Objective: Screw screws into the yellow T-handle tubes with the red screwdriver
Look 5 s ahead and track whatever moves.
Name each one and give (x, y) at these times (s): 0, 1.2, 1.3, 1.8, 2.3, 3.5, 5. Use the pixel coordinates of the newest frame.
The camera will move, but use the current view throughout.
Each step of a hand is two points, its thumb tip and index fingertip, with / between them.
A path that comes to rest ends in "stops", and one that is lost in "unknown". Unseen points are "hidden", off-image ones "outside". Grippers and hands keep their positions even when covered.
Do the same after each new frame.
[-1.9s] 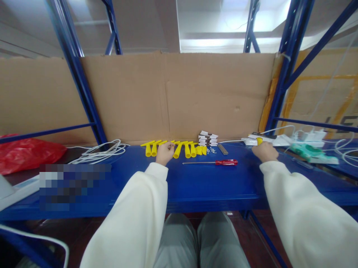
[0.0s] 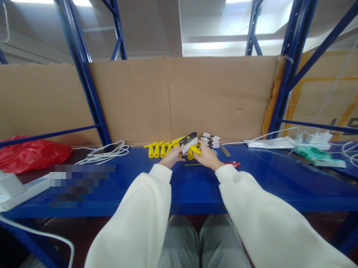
yellow T-handle tube: (194, 149) (191, 150) (190, 150) (191, 150) (160, 143) (165, 144) (171, 143)
black and white card sleeve: (189, 141) (187, 141) (187, 141) (188, 141) (187, 147) (210, 139) (209, 135)
left hand: (186, 143)/(188, 146) (177, 141)/(185, 142) (177, 139)/(185, 142) (174, 133)/(185, 140) (170, 134)/(171, 141) (175, 143)/(171, 143) (177, 144)/(175, 141)
right hand: (194, 152)/(195, 141) (193, 142)/(196, 147) (192, 143)/(195, 147) (194, 142)/(197, 145) (194, 141)/(199, 146) (215, 138)/(217, 139) (217, 133)/(217, 132)

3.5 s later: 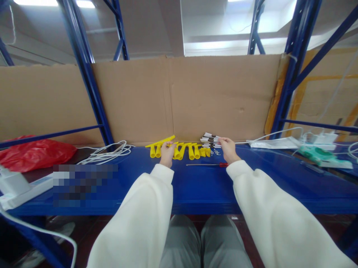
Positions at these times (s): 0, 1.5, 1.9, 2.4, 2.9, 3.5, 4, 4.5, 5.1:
yellow T-handle tube: (167, 144) (172, 144) (179, 150) (181, 151) (182, 152) stops
black and white card sleeve: (211, 139) (211, 134) (211, 129) (210, 136) (210, 130) (208, 132) (209, 137) stops
left hand: (177, 143)/(172, 142) (178, 144)/(177, 141) (181, 145)/(180, 141) (182, 144)/(181, 142) (184, 144)/(182, 142) stops
right hand: (217, 138)/(219, 139) (218, 132)/(219, 132) (218, 127)/(219, 127) (215, 137)/(214, 136) (216, 131)/(215, 131) (213, 134)/(212, 133) (217, 140)/(214, 140) unknown

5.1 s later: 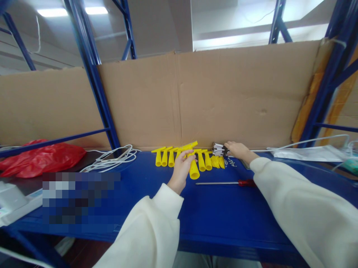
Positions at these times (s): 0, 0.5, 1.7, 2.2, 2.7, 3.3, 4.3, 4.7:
yellow T-handle tube: (193, 164) (193, 164) (186, 171) (186, 174) (186, 177) (187, 180) stops
red screwdriver: (239, 182) (239, 182) (239, 182) (239, 182) (238, 180) (238, 180) (238, 169) (238, 168)
left hand: (196, 154)/(194, 151) (196, 155)/(194, 151) (191, 156)/(188, 154) (191, 158)/(189, 154) (195, 160)/(193, 156) (197, 169)/(197, 164) (195, 168)/(195, 167) (195, 168)/(195, 167)
right hand: (229, 152)/(224, 148) (228, 149)/(224, 141) (243, 159)/(242, 160) (238, 177)/(240, 173) (236, 175)/(238, 174) (235, 181)/(235, 177) (235, 168)/(236, 167) (236, 168)/(236, 166)

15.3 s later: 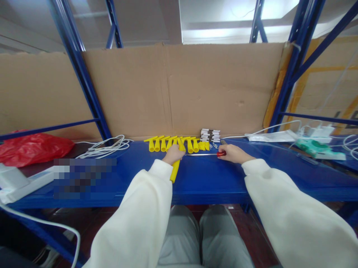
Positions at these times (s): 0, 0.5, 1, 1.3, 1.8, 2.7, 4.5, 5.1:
yellow T-handle tube: (177, 163) (178, 163) (179, 163) (179, 163) (178, 162) (178, 163) hidden (180, 156)
thin metal blade: hidden hidden (187, 142) (189, 143) (214, 139) hidden hidden hidden
right hand: (220, 155)/(220, 156) (207, 154)/(206, 152) (190, 146)/(188, 148) (191, 147)/(190, 149) (214, 142)/(214, 144) (218, 145)/(218, 147) (219, 147)/(215, 148) (215, 146)/(211, 149)

